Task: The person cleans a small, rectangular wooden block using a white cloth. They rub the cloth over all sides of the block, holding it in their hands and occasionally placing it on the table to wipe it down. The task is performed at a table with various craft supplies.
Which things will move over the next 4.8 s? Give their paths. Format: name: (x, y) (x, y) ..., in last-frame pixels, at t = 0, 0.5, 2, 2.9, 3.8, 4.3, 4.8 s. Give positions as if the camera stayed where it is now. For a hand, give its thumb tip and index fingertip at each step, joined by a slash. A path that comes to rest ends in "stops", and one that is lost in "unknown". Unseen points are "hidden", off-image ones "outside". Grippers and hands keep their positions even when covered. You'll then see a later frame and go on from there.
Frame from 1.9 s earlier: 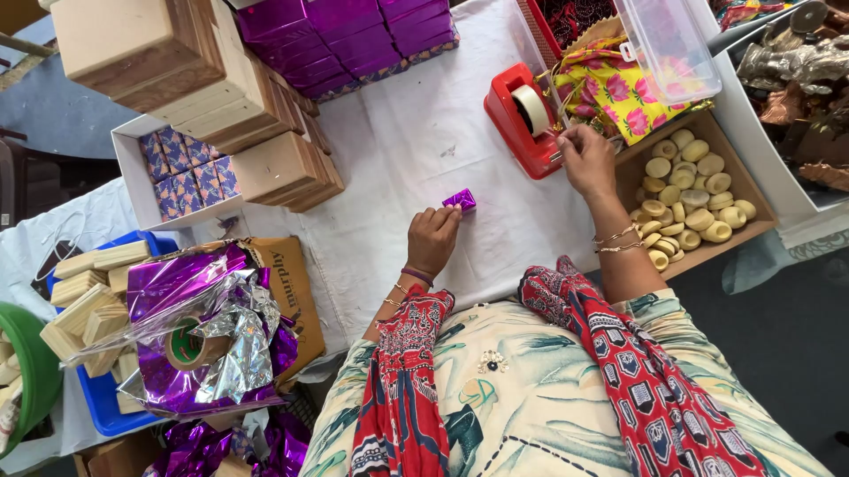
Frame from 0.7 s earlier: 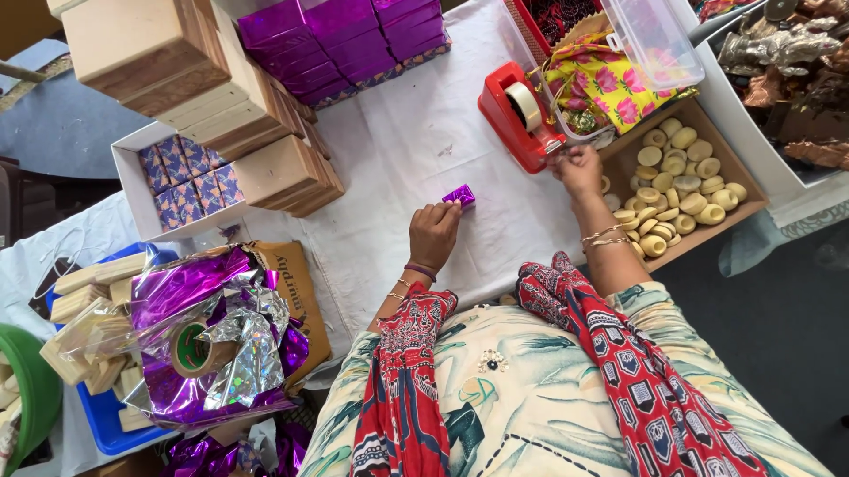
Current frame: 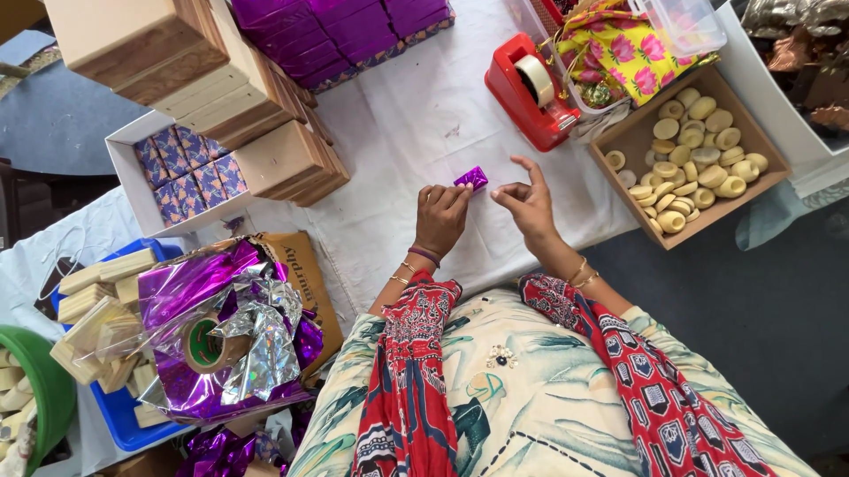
purple foil-wrapped block: (471, 179) (469, 178) (468, 181) (478, 179) (477, 170) (469, 157) outside
left hand: (465, 199)/(470, 186) (464, 199)/(471, 186) (461, 200)/(469, 185) (460, 204)/(461, 183) (460, 189)/(420, 163) (412, 170)/(429, 153) (375, 206)/(395, 186)
right hand: (495, 190)/(506, 167) (481, 182)/(505, 178) (482, 177)/(485, 170) (475, 205)/(471, 169) (499, 196)/(488, 138) (501, 178)/(481, 137) (415, 16)/outside

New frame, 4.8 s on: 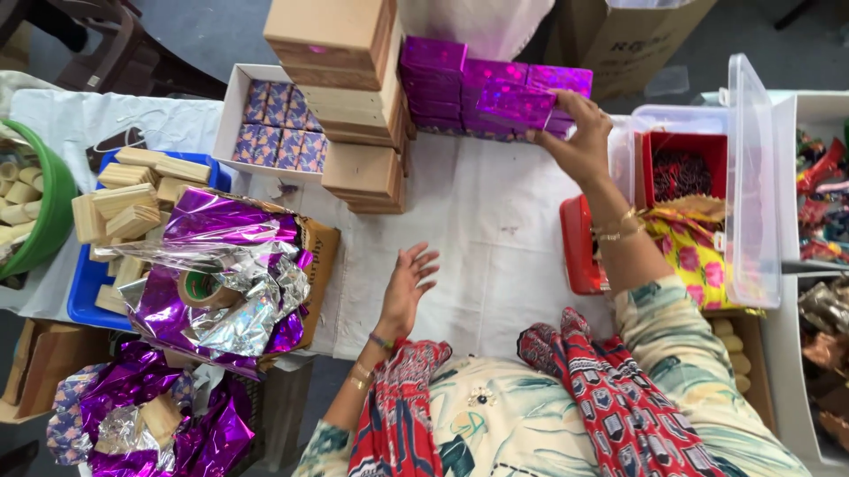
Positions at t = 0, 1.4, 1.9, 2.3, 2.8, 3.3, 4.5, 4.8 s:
purple foil-wrapped block: (515, 103) (496, 85) stops
small rectangular wooden block: hidden hidden hidden hidden hidden hidden (13, 367) (131, 371)
white cloth: (627, 323) (627, 323) (627, 323) (627, 323) (627, 323) (627, 323) (627, 323) (648, 321)
left hand: (401, 253)/(427, 245) (424, 303)/(425, 294) (417, 309)/(423, 300) (307, 290)/(309, 281) (160, 223)/(134, 222) (151, 271)/(152, 289) (11, 380)/outside (90, 413)/(107, 347)
right hand: (527, 135)/(548, 96) (509, 91)/(556, 20) (446, 355)/(429, 329) (460, 317)/(458, 293) (473, 352)/(470, 339) (469, 388)/(467, 371) (625, 323)/(661, 316) (632, 307)/(680, 308)

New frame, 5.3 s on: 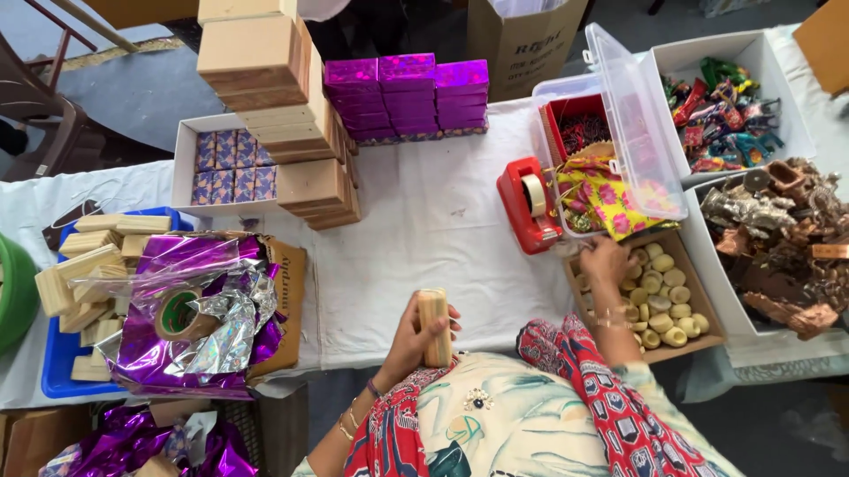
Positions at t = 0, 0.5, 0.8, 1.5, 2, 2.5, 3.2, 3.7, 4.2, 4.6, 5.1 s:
small rectangular wooden block: (434, 327) (421, 268) (399, 276) (380, 293) (374, 254) (372, 248) (378, 245) (375, 241) (395, 261) (376, 252) (388, 266)
white cloth: (581, 244) (430, 270) (354, 270) (302, 304) (308, 282) (320, 264) (319, 260) (314, 250) (325, 237) (312, 245) (322, 227)
left hand: (441, 313)/(441, 298) (410, 251)/(439, 247) (382, 256)/(410, 246) (363, 281)/(384, 257) (374, 248)/(394, 229) (364, 236)/(384, 213) (349, 235)/(381, 213) (347, 231)/(383, 208) (359, 244)/(397, 223) (347, 248)/(385, 223) (352, 247)/(383, 219)
right hand: (585, 246)/(589, 241) (435, 290)/(439, 280) (378, 280)/(385, 272) (361, 294)/(356, 258) (370, 276)/(371, 237) (378, 257)/(381, 217) (375, 272)/(364, 230) (369, 255)/(359, 214) (379, 240)/(377, 200) (370, 244)/(373, 201) (377, 232)/(382, 191)

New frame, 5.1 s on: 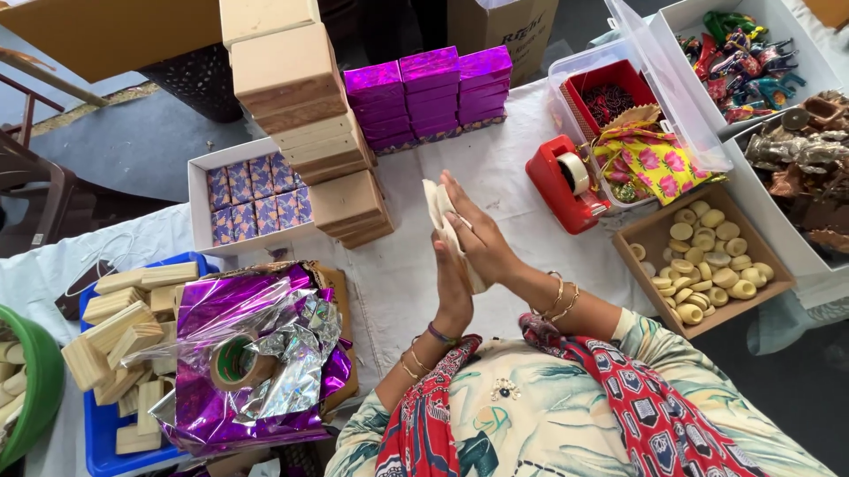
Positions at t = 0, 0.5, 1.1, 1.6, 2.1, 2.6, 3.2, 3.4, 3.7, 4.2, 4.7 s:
small rectangular wooden block: (462, 258) (448, 240) (437, 249) (436, 246) (463, 250) (446, 254) (459, 250) (455, 253) (457, 261) (470, 254) (458, 259)
white cloth: (442, 216) (438, 211) (440, 246) (434, 233) (488, 273) (462, 223) (445, 214) (440, 246) (462, 239) (465, 225) (477, 235)
left hand: (427, 245)/(442, 215) (420, 244)/(438, 211) (415, 244)/(436, 210) (410, 245)/(434, 210) (487, 256)/(457, 224) (471, 262)/(461, 242) (474, 255)/(457, 230) (472, 255)/(457, 233) (477, 257)/(465, 245) (480, 264)/(468, 249) (481, 267)/(470, 254)
right hand: (449, 226)/(446, 183) (452, 236)/(448, 191) (452, 255)/(431, 221) (449, 262)/(426, 229) (484, 217)/(463, 220) (454, 253)/(447, 246) (459, 231)/(450, 222) (448, 258)/(436, 246) (450, 261)/(436, 241) (468, 227)/(456, 219) (451, 251)/(445, 239)

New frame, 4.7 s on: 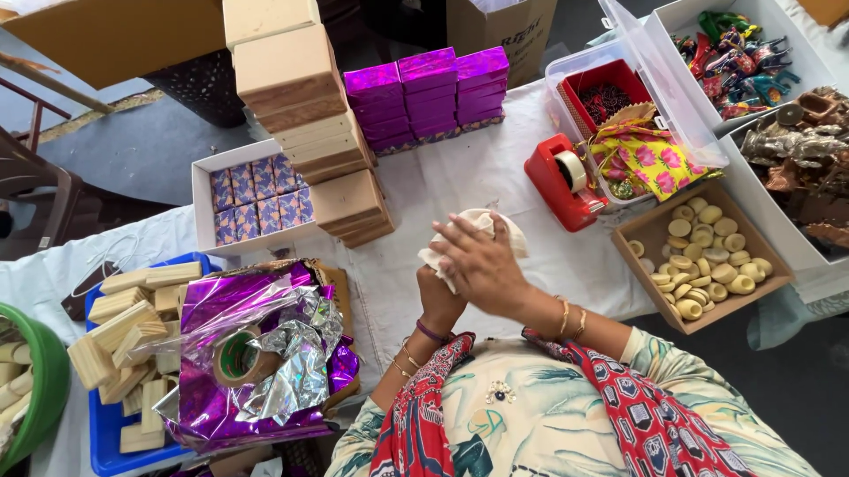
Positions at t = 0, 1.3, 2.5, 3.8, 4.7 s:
small rectangular wooden block: (456, 262) (470, 253) (481, 260) (470, 258) (474, 260)
white cloth: (475, 238) (462, 208) (473, 213) (466, 203) (467, 198)
left hand: (479, 270)/(468, 258) (441, 229)/(444, 203) (448, 241)/(452, 214) (435, 239)/(448, 215) (439, 247)/(451, 222)
right hand: (449, 254)/(442, 242) (456, 231)/(443, 202) (470, 228)/(471, 192) (463, 223)/(461, 180) (462, 216)/(462, 176)

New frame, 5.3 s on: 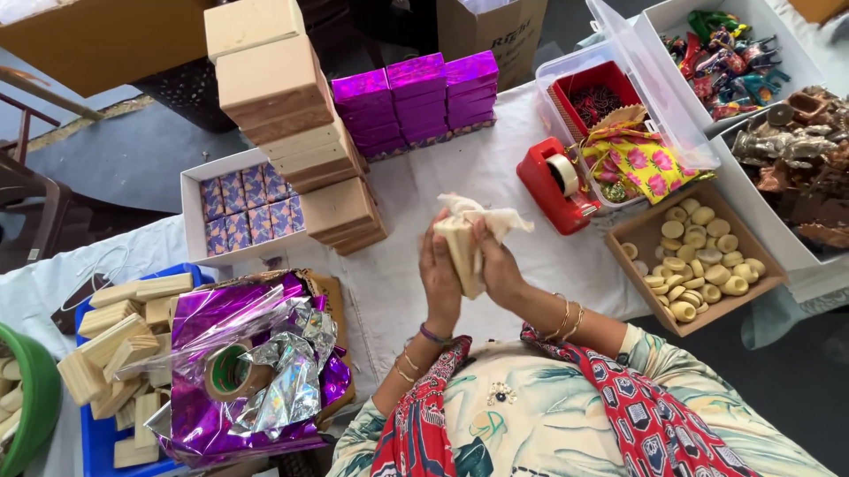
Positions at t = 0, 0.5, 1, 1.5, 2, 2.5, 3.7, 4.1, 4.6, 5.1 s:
small rectangular wooden block: (462, 257) (465, 258) (459, 264) (457, 255) (447, 264) (453, 268) (455, 270) (454, 270) (453, 272) (447, 274)
white cloth: (486, 216) (494, 241) (488, 270) (448, 273) (449, 271) (459, 242) (460, 242) (462, 240) (456, 244) (450, 253)
left hand: (436, 236)/(443, 212) (472, 260)/(467, 244) (460, 261)/(450, 249) (458, 283)/(440, 256) (453, 286)/(438, 265) (460, 288)/(442, 266) stops
right hand: (481, 222)/(456, 223) (496, 229)/(491, 224) (503, 285)/(488, 266) (455, 284)/(440, 264) (450, 278)/(449, 252) (459, 258)/(455, 231) (460, 266)/(455, 240) (460, 264)/(456, 240) (458, 267)/(448, 244) (453, 274)/(443, 249)

